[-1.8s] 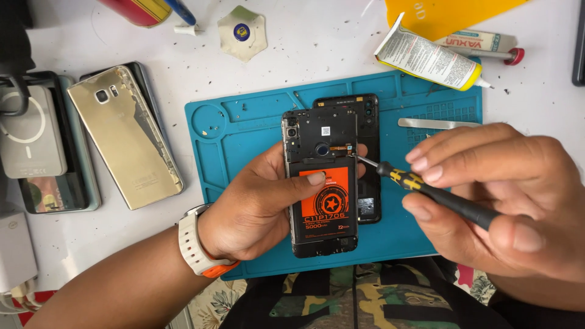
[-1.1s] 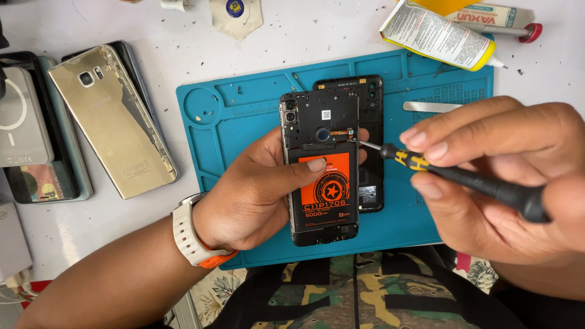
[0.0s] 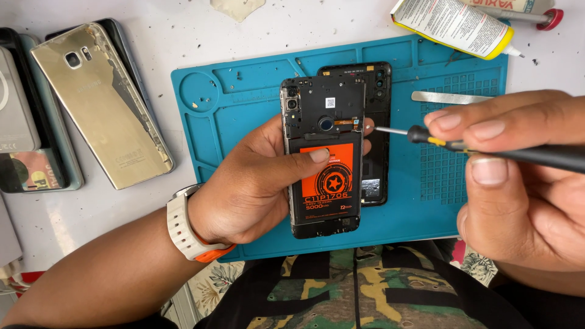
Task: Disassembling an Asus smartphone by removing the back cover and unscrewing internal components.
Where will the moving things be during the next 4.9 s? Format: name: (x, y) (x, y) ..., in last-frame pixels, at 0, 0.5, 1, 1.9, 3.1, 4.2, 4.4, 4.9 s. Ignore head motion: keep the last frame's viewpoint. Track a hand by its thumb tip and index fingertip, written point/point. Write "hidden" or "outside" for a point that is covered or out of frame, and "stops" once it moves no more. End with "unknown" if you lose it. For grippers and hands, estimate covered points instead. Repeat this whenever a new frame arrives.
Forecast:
opened black smartphone with orange battery: (324, 157) (317, 154) (327, 168) (333, 177) stops
black and yellow precision screwdriver: (484, 149) (486, 112) (467, 174) (447, 187) (448, 187) (448, 183) (451, 189) (452, 191)
left hand: (329, 157)/(357, 120) (320, 157)/(339, 110) (333, 169)/(361, 135) (340, 180)/(362, 143) (332, 175)/(355, 141) (335, 174)/(362, 140) stops
right hand: (494, 148)/(482, 130) (468, 111)/(458, 99) (460, 172)/(467, 151) (412, 185)/(432, 163) (449, 203)/(452, 156) (450, 184)/(559, 223) (442, 201)/(440, 155) (445, 197)/(439, 184)

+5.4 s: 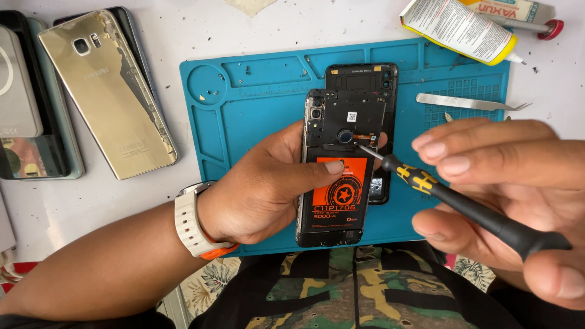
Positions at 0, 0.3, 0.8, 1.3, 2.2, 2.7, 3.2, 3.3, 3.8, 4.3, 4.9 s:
opened black smartphone with orange battery: (339, 168) (337, 169) (337, 166) (336, 167) (336, 167) (336, 166) (336, 165) (336, 164) (336, 163) (338, 168) (331, 192)
black and yellow precision screwdriver: (455, 200) (462, 184) (472, 176) (464, 178) (456, 190) (468, 194) (467, 194) (465, 198) (485, 157) (490, 129) (477, 157)
left hand: (345, 168)/(373, 135) (345, 168)/(370, 134) (343, 168)/(372, 134) (341, 168)/(371, 134) (343, 169)/(366, 133) (342, 168)/(366, 136) (340, 167)/(369, 132) (341, 166)/(369, 131) (339, 166)/(367, 133) (345, 174)/(373, 142) (345, 185)/(377, 156)
right hand: (451, 234)/(456, 163) (443, 201)/(484, 160) (473, 170)/(461, 166) (460, 172)/(452, 164) (439, 193)/(440, 177) (455, 184)/(449, 183) (453, 187)/(452, 181) (446, 191)/(448, 186) (505, 167)/(526, 138) (502, 136)/(521, 108) (468, 157)/(483, 138)

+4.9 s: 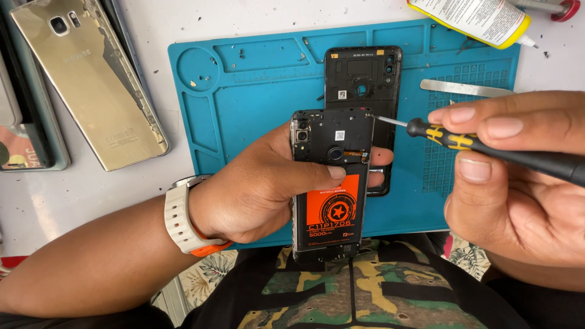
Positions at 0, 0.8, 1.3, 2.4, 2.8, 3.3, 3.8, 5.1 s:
opened black smartphone with orange battery: (330, 185) (332, 199) (334, 200) (333, 196) (332, 195) (331, 194) (331, 190) (330, 196)
black and yellow precision screwdriver: (486, 148) (487, 159) (485, 169) (490, 144) (490, 158) (487, 152) (490, 142) (473, 174)
left hand: (346, 177)/(380, 147) (347, 188)/(377, 156) (349, 191)/(381, 159) (348, 188)/(380, 155) (347, 186)/(382, 157) (347, 184)/(380, 156) (345, 182)/(377, 139) (348, 192)/(364, 145)
right hand: (477, 147)/(494, 127) (460, 175)/(486, 135) (451, 179)/(519, 166) (477, 156)/(475, 120) (453, 164)/(482, 129) (453, 155)/(487, 127) (476, 159)/(481, 114) (429, 184)/(454, 149)

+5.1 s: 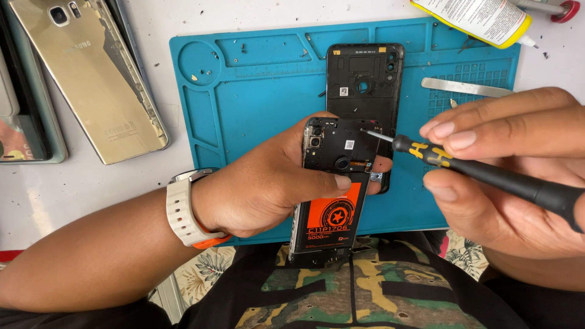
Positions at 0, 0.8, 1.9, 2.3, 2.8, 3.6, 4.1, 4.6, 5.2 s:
black and yellow precision screwdriver: (475, 169) (493, 152) (492, 138) (493, 143) (489, 138) (486, 140) (485, 157) (485, 133) (483, 142)
left hand: (351, 186)/(366, 140) (353, 208)/(379, 153) (351, 201)/(378, 138) (352, 203)/(379, 142) (351, 200)/(377, 137) stops
right hand: (431, 179)/(457, 144) (459, 164)/(478, 134) (510, 134)/(479, 127) (498, 147)/(480, 125) (497, 139)/(467, 127) (480, 149)/(466, 112) (451, 163)/(481, 128) (487, 140)/(473, 116) (454, 152)/(483, 114)

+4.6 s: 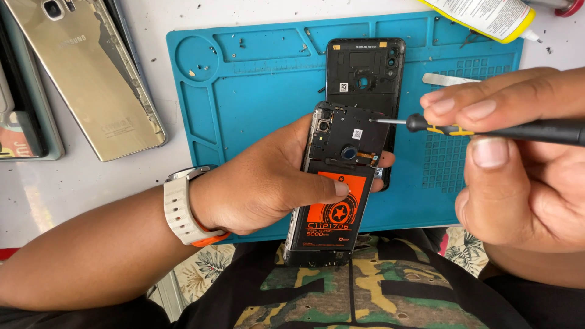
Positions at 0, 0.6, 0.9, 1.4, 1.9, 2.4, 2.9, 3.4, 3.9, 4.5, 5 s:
opened black smartphone with orange battery: (335, 184) (335, 185) (335, 187) (335, 190) (336, 195) (335, 200) (334, 204) (334, 200) (334, 199) (332, 197) (332, 195)
black and yellow precision screwdriver: (486, 129) (484, 138) (497, 132) (468, 154) (471, 165) (469, 181) (467, 172) (468, 185) (468, 185) (464, 159) (465, 170)
left hand: (351, 193)/(373, 136) (348, 193)/(374, 135) (351, 193)/(373, 142) (350, 199)/(381, 145) (350, 200)/(376, 146) (354, 203)/(373, 175) (352, 205)/(377, 166) (351, 205)/(381, 161) (349, 205)/(383, 162) (352, 202)/(379, 159) (350, 200)/(376, 161)
right hand: (488, 136)/(474, 111) (454, 148)/(484, 109) (518, 132)/(502, 122) (467, 152)/(455, 138) (438, 176)/(460, 140) (430, 199)/(453, 153) (432, 178)/(424, 145) (433, 201)/(451, 150) (427, 198)/(458, 143) (447, 161)/(430, 148) (440, 185)/(440, 146)

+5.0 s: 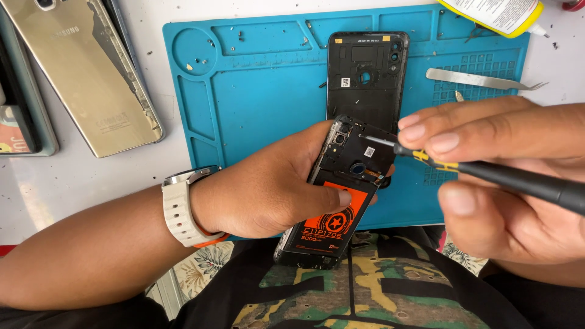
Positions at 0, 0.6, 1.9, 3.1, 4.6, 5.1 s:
opened black smartphone with orange battery: (336, 193) (336, 192) (342, 184) (341, 178) stops
black and yellow precision screwdriver: (475, 168) (476, 148) (497, 79) (495, 136) (489, 138) (489, 136)
left hand: (355, 199)/(381, 159) (356, 198)/(383, 161) (353, 191)/(375, 110) (353, 183)/(376, 108) (356, 182)/(375, 117) (354, 180)/(373, 114)
right hand: (448, 184)/(449, 143) (476, 154)/(465, 135) (513, 83)/(504, 54) (509, 144)/(529, 111) (497, 143)/(522, 117) (494, 142)/(519, 115)

